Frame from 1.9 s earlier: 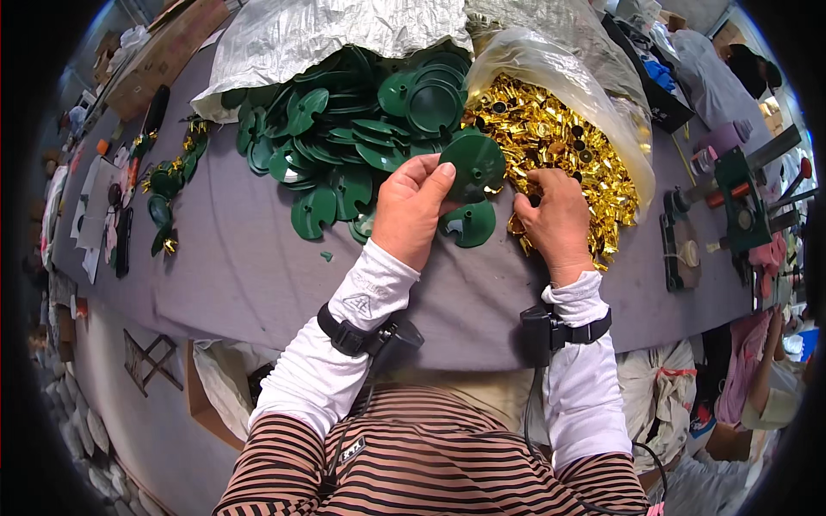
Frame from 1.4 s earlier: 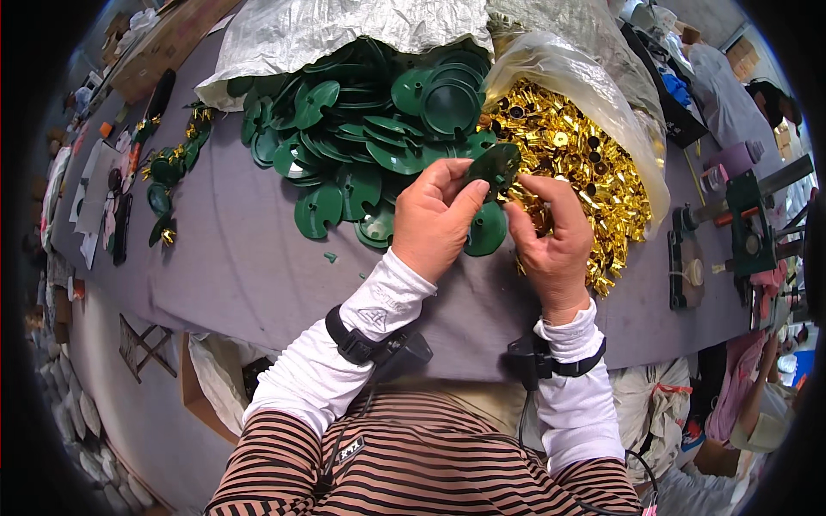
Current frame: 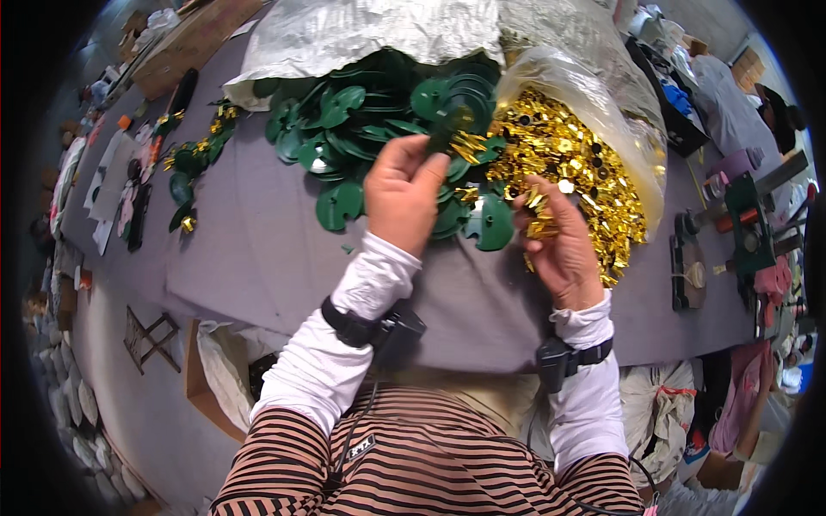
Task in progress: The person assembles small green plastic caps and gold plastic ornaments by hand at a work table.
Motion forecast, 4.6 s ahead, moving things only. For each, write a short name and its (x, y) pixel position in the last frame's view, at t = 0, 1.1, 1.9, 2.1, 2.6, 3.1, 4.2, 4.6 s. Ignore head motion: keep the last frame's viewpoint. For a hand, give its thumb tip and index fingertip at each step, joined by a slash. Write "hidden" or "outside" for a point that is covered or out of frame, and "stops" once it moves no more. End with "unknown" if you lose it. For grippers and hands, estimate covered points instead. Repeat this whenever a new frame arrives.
green plastic disc cap: (339, 205) (430, 196) (426, 199) (197, 123) hidden hidden hidden hidden
gold plastic ornament: hidden (486, 211) (444, 212) (212, 120) hidden hidden hidden hidden
green plastic disc cap: hidden hidden (370, 190) (370, 190) (372, 191) (375, 192) (501, 194) (298, 130)
gold plastic ornament: hidden hidden hidden hidden hidden (513, 200) (511, 206) (319, 125)
left hand: (439, 157)/(431, 139) (431, 210)/(422, 186) (418, 213)/(411, 194) (220, 129)/(207, 117) (398, 191)/(392, 164) (389, 207)/(367, 180) (487, 223)/(488, 187) (299, 143)/(289, 115)
right hand: (554, 186)/(530, 180) (490, 224)/(492, 202) (485, 216)/(479, 205) (531, 189)/(515, 174) (538, 196)/(527, 180) (529, 198)/(521, 181) (505, 215)/(514, 194) (522, 194)/(515, 185)

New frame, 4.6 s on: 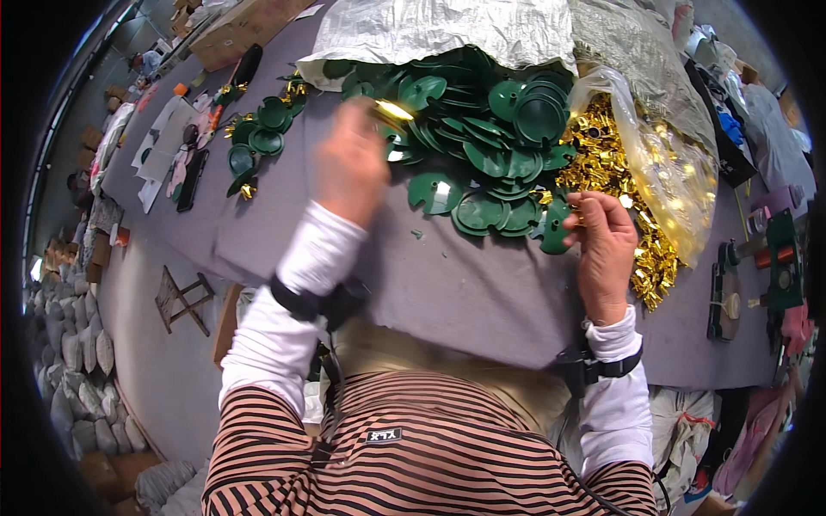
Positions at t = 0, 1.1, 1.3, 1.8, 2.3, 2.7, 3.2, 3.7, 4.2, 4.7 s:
green plastic disc cap: (435, 193) (538, 201) (544, 214) (359, 123) hidden hidden hidden hidden hidden hidden
gold plastic ornament: hidden (553, 214) (557, 219) (382, 125) hidden hidden hidden hidden hidden hidden
pile of green plastic discs: (465, 123) (465, 123) (465, 123) (465, 123) (465, 123) (470, 119) (486, 143) (492, 143) (491, 151) (486, 146)
white woven sack: (441, 28) (441, 28) (441, 28) (441, 28) (441, 28) (441, 28) (441, 28) (453, 45) (440, 29) (436, 40)
left hand: (372, 127)/(364, 99) (529, 224)/(529, 208) (532, 232)/(538, 210) (359, 134)/(355, 119) (347, 76)/(340, 72) (383, 77)/(372, 65) (408, 89)/(410, 93) (343, 91)/(335, 86) (375, 99)/(370, 86) (387, 93)/(385, 92)
right hand: (581, 201)/(575, 191) (546, 232)/(561, 216) (551, 232)/(566, 218) (548, 220)/(552, 208) (545, 214)/(548, 201) (544, 212)/(550, 195) (559, 216)/(564, 199) (571, 223)/(575, 202) (663, 252)/(665, 239) (608, 267)/(615, 250)

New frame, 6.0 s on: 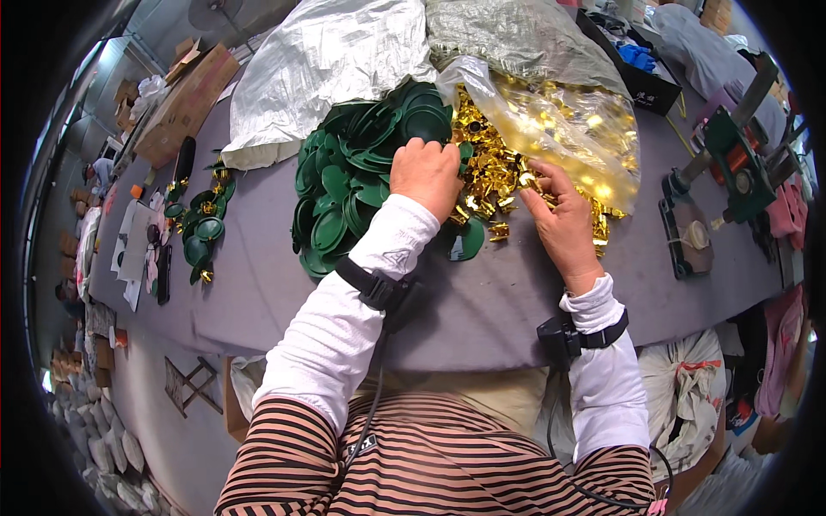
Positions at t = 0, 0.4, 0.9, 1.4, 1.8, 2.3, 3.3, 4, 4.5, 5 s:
green plastic disc cap: hidden (436, 184) (443, 253) (458, 225) (452, 234) (233, 197) (233, 197) (233, 197) (233, 197) hidden
gold plastic ornament: (529, 181) (528, 184) (457, 245) (456, 243) (450, 243) hidden hidden hidden hidden hidden
green plastic disc cap: hidden hidden hidden hidden hidden hidden (476, 218) (481, 224) (476, 235) (233, 196)
gold plastic ornament: hidden hidden hidden hidden hidden (483, 211) (492, 218) (494, 242) (384, 225) (274, 211)
left hand: (458, 176)/(447, 167) (418, 205)/(435, 192) (420, 252)/(412, 223) (441, 262)/(433, 228) (418, 261)/(412, 226) (307, 243)/(293, 216) (463, 247)/(457, 224) (453, 253)/(458, 231) (443, 265)/(455, 244) (237, 218)/(221, 197)
right hand: (527, 192)/(531, 175) (526, 197)/(530, 191) (458, 255)/(459, 233) (463, 257)/(458, 233) (458, 253)/(456, 232) (490, 213)/(484, 196) (481, 239)/(487, 214) (491, 227)/(477, 223) (485, 227)/(474, 232) (516, 232)/(521, 214)

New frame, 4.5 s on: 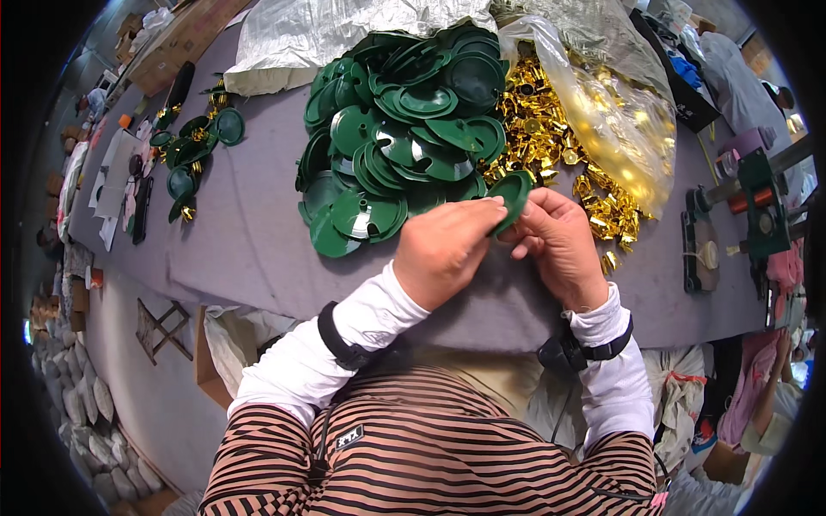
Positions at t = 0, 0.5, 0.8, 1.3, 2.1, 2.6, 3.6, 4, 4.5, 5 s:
green plastic disc cap: (507, 203) (227, 123) (208, 141) (208, 141) (208, 141) hidden hidden hidden hidden hidden
gold plastic ornament: (411, 173) (279, 140) (216, 130) hidden hidden hidden hidden hidden hidden hidden
green plastic disc cap: hidden (344, 227) (352, 219) (366, 205) (505, 199) (199, 104) hidden hidden hidden hidden
gold plastic ornament: hidden hidden (543, 198) (511, 196) (519, 206) (216, 100) hidden hidden hidden hidden
green plastic disc cap: hidden hidden hidden hidden hidden hidden (408, 179) (425, 187) (482, 183) (518, 186)
gold plastic ornament: hidden hidden hidden hidden hidden hidden (505, 196) (476, 216) (509, 199) (515, 198)
left hand: (476, 230)/(498, 209) (232, 145)/(215, 119) (375, 237)/(358, 203) (374, 211)/(363, 188) (494, 231)/(503, 205) (207, 114)/(192, 101) (395, 197)/(395, 145) (400, 208)/(395, 159) (451, 196)/(440, 170) (495, 216)/(490, 196)
right hand: (528, 197)/(511, 200) (547, 207)/(555, 190) (541, 207)/(548, 189) (517, 214)/(518, 192) (522, 207)/(515, 191) (573, 185)/(585, 168) (507, 209)/(501, 182) (475, 227)/(463, 200) (507, 215)/(518, 183) (509, 215)/(520, 187)

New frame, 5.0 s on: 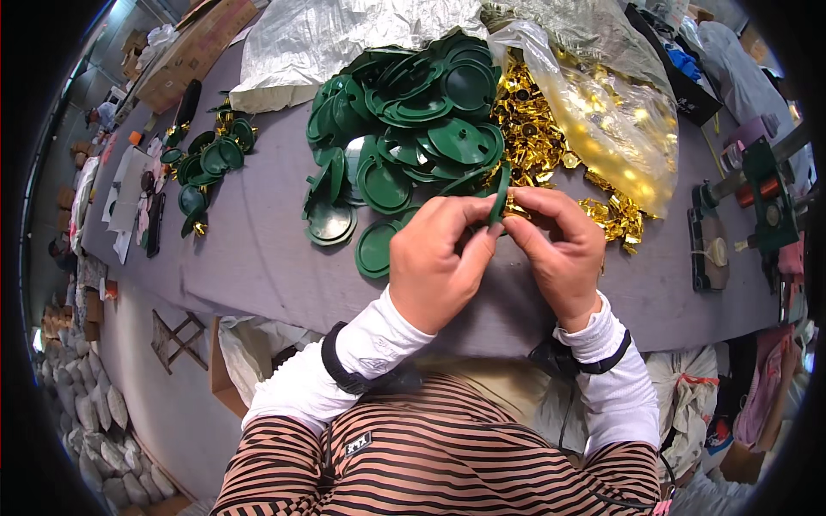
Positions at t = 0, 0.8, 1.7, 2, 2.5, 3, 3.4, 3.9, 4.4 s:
green plastic disc cap: (499, 195) (227, 146) (227, 146) (227, 146) (227, 146) hidden hidden hidden hidden
green plastic disc cap: hidden (390, 202) (465, 192) (485, 193) (486, 211) (330, 185) (243, 177) stops
gold plastic ornament: hidden hidden (497, 209) (507, 210) (501, 216) (349, 185) (236, 171) stops
green plastic disc cap: hidden hidden hidden hidden hidden (379, 248) (394, 251) (472, 213) (470, 230)
left hand: (494, 224)/(488, 204) (252, 162)/(244, 139) (471, 217)/(468, 194) (484, 220)/(477, 199) (479, 230)/(484, 204) (208, 139)/(190, 117) (389, 255)/(375, 215) (458, 214)/(462, 184) (460, 212)/(462, 186)
right hand: (509, 222)/(519, 194) (543, 198)/(548, 166) (498, 226)/(506, 200) (512, 221)/(517, 199) (495, 233)/(500, 203) (550, 191)/(551, 174) (561, 188)/(565, 166) (494, 247)/(499, 217) (491, 247)/(488, 223)

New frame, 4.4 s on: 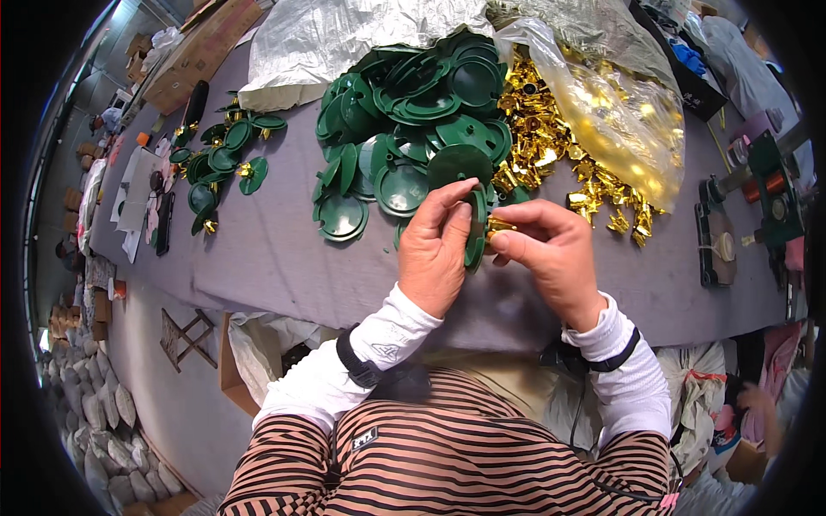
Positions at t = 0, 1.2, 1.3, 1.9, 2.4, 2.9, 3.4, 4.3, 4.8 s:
green plastic disc cap: (467, 235) (359, 182) (374, 181) (510, 191) (248, 126) hidden hidden hidden hidden
gold plastic ornament: hidden (548, 162) (544, 165) (525, 204) (268, 135) hidden hidden hidden hidden
green plastic disc cap: hidden (352, 229) (352, 229) (352, 229) (352, 229) (358, 222) (494, 188) (499, 189) (501, 186)
left hand: (466, 207)/(467, 181) (357, 168)/(346, 159) (365, 168)/(356, 159) (508, 213)/(499, 194) (252, 147)/(244, 140) (366, 245)/(363, 217) (493, 198)/(498, 178) (507, 213)/(510, 192) (496, 221)/(501, 188)
right hand: (497, 241)/(494, 218) (565, 192)/(571, 169) (551, 196)/(559, 170) (523, 216)/(532, 191) (573, 186)/(589, 177) (587, 198)/(590, 181) (522, 212)/(533, 190) (528, 214)/(538, 189) (537, 207)/(528, 190)

